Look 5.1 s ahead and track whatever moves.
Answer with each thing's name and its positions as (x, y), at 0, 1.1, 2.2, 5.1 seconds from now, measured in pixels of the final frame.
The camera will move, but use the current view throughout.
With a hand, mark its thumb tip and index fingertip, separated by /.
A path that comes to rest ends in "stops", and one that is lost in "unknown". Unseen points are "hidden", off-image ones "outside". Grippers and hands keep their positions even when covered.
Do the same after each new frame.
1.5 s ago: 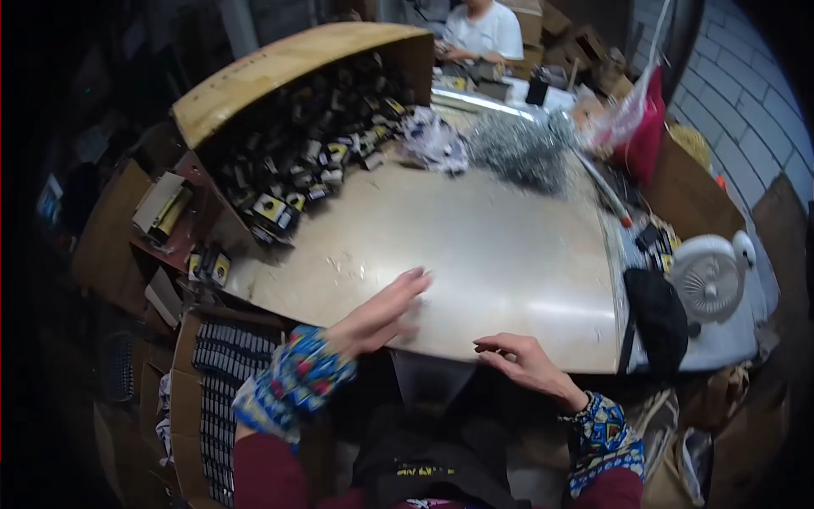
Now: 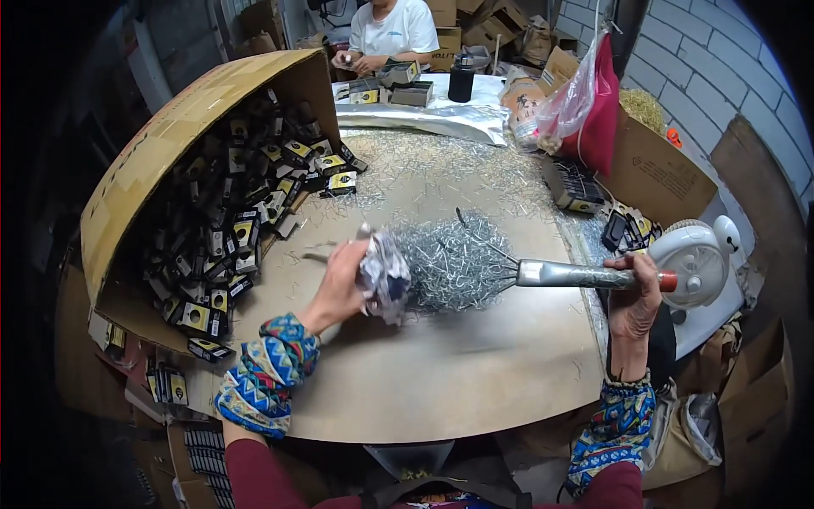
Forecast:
metal hand rake with red handle end: (560, 274) (498, 293) (510, 125) hidden
crumpled white and purple paper pad: (384, 274) (309, 178) (263, 168) (384, 117)
tangled clump of silver paper clips: (455, 265) (417, 218) (365, 156) (462, 134)
left hand: (379, 283)/(376, 243) (318, 156)/(335, 152) (253, 158)/(252, 135) (378, 92)/(374, 68)
right hand: (641, 259)/(632, 253) (543, 215)/(536, 230) (657, 17)/(642, 25) unknown

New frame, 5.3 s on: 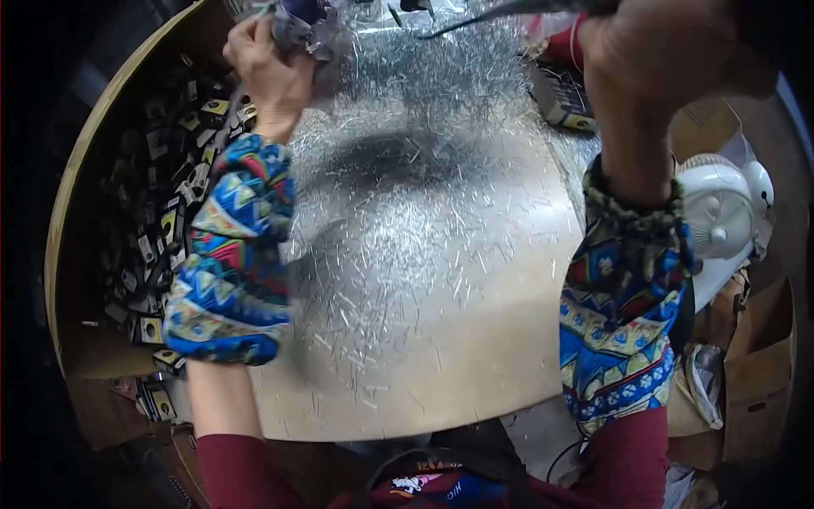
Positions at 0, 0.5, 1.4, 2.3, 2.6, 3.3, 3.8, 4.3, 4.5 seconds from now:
metal hand rake with red handle end: (521, 8) (556, 95) (544, 115) stops
crumpled white and purple paper pad: (309, 32) (307, 81) stops
tangled clump of silver paper clips: (426, 57) (414, 91) stops
small black and yellow box: hidden hidden (260, 326) (300, 434) (378, 459) (417, 464) (408, 466) (387, 476) (394, 482)
left hand: (287, 45)/(274, 19) (280, 153)/(237, 123) (167, 363)/(162, 358) (281, 421)/(289, 406) (369, 449)/(370, 441) (411, 457)/(408, 442) (422, 469)/(390, 452) (408, 475)/(361, 466) (412, 473)/(367, 470)

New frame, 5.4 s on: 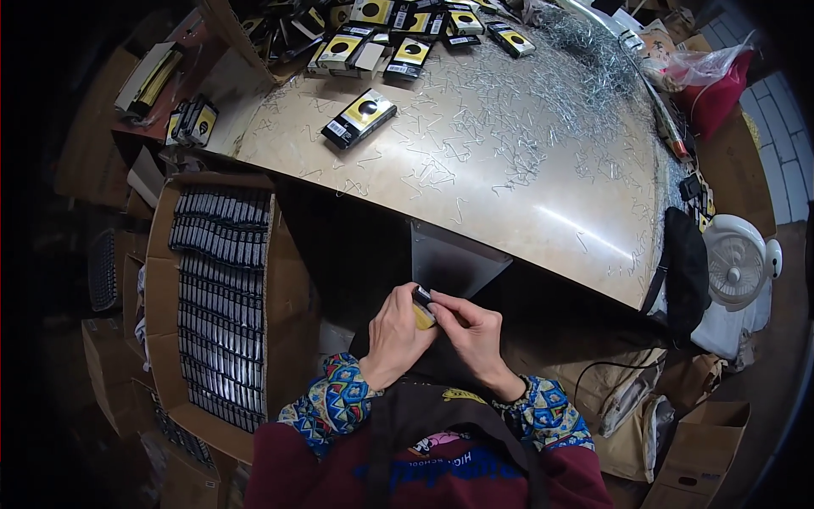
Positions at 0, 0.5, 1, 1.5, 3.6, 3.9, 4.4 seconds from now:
small black and yellow box: (422, 308) (420, 301) (416, 293) (232, 133) (222, 109) stops
small black and yellow box: (359, 118) (359, 118) (359, 118) (359, 118) (423, 332) (421, 329) (423, 323)
left hand: (434, 318)/(414, 285) (433, 308)/(409, 279) (432, 302)/(411, 273) (255, 139)/(224, 122) (426, 320)/(423, 308) (439, 339)/(417, 303) (425, 341)/(415, 290)
right hand: (436, 307)/(435, 292) (433, 297)/(433, 284) (430, 301)/(429, 288) (460, 286)/(452, 270) (447, 258)/(454, 224) (455, 298)/(444, 284) (440, 316)/(438, 306)

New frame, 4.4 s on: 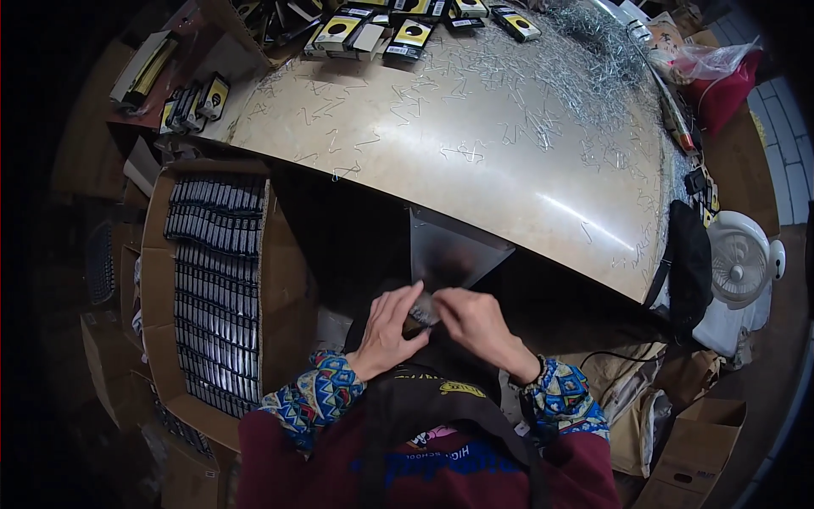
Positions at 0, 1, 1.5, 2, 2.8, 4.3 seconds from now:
small black and yellow box: (421, 313) (435, 281) (429, 283) (428, 276) (424, 274) (218, 100)
left hand: (423, 331)/(412, 279) (437, 297)/(430, 247) (444, 292)/(426, 246) (441, 284)/(423, 243) (436, 279)/(419, 253) (346, 64)/(325, 35)
right hand: (438, 306)/(436, 295) (455, 254)/(453, 254) (440, 286)/(440, 265) (442, 283)/(442, 262) (434, 284)/(438, 271) (512, 152)/(518, 123)

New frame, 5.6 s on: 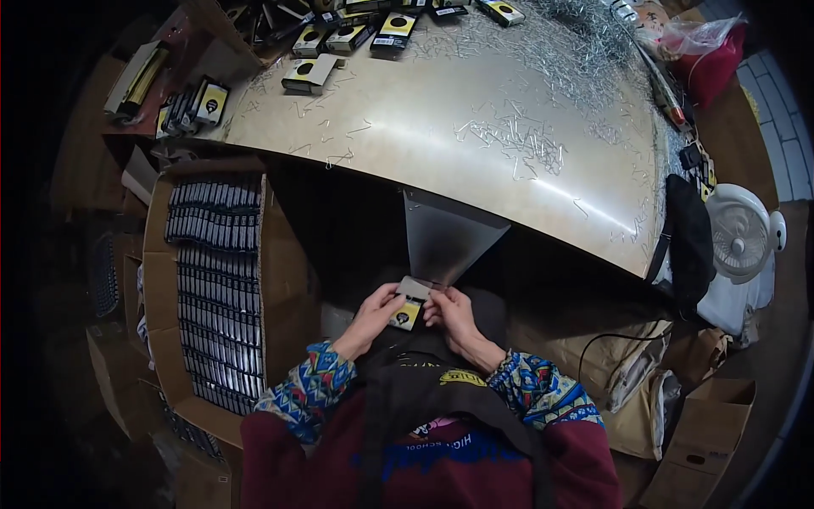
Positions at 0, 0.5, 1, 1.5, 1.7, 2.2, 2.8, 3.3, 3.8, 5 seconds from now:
small black and yellow box: (407, 310) (417, 308) (421, 304) (420, 304) (419, 306) (419, 309) (422, 307) (414, 299) (424, 257) (431, 242)
left hand: (403, 297)/(406, 291) (417, 288)/(422, 285) (418, 282)/(424, 278) (415, 283)/(420, 279) (416, 282)/(421, 278) (417, 285)/(420, 283) (440, 309)/(422, 283) (430, 313)/(410, 261) (440, 273)/(416, 228) (443, 251)/(416, 208)
right hand: (434, 290)/(426, 292) (536, 136)/(549, 115) (509, 99)/(520, 79) (510, 141)/(510, 122) (510, 137)/(516, 113) (432, 194)/(436, 158) (455, 269)/(443, 252) (439, 288)/(434, 275) (441, 264)/(438, 238) (439, 243)/(441, 228)

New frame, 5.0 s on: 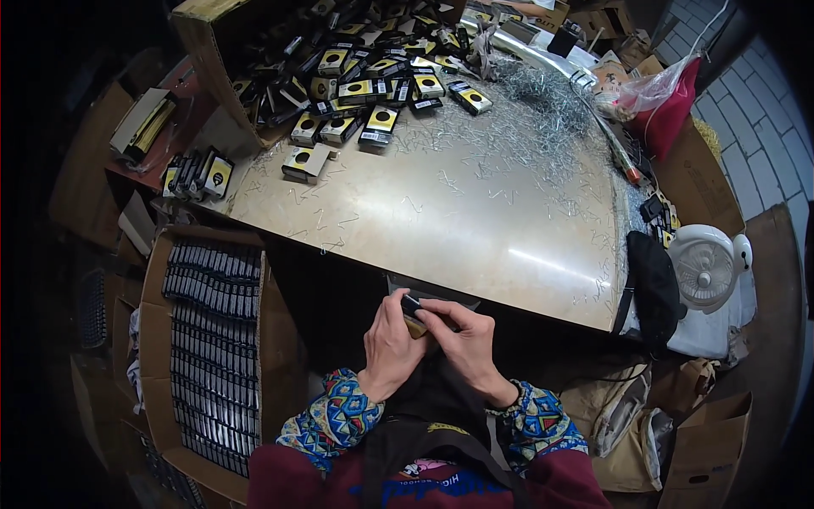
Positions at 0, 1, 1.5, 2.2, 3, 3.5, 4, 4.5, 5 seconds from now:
small black and yellow box: (415, 316) (419, 317) (492, 227) (234, 163) (231, 177) stops
small black and yellow box: (305, 163) (305, 163) (305, 163) (305, 163) (407, 257) (386, 387) (407, 370) stops
left hand: (426, 323)/(401, 286) (433, 324)/(412, 296) (441, 302)/(422, 259) (271, 185)/(263, 146) (397, 268)/(399, 238) (385, 366)/(389, 364) (407, 352)/(410, 348) stops
right hand: (422, 316)/(423, 303) (431, 320)/(425, 306) (512, 244)/(513, 219) (373, 213)/(376, 181) (445, 264)/(440, 254) (406, 366)/(402, 366) (464, 356)/(457, 353) (542, 218)/(555, 197) (482, 186)/(487, 168)

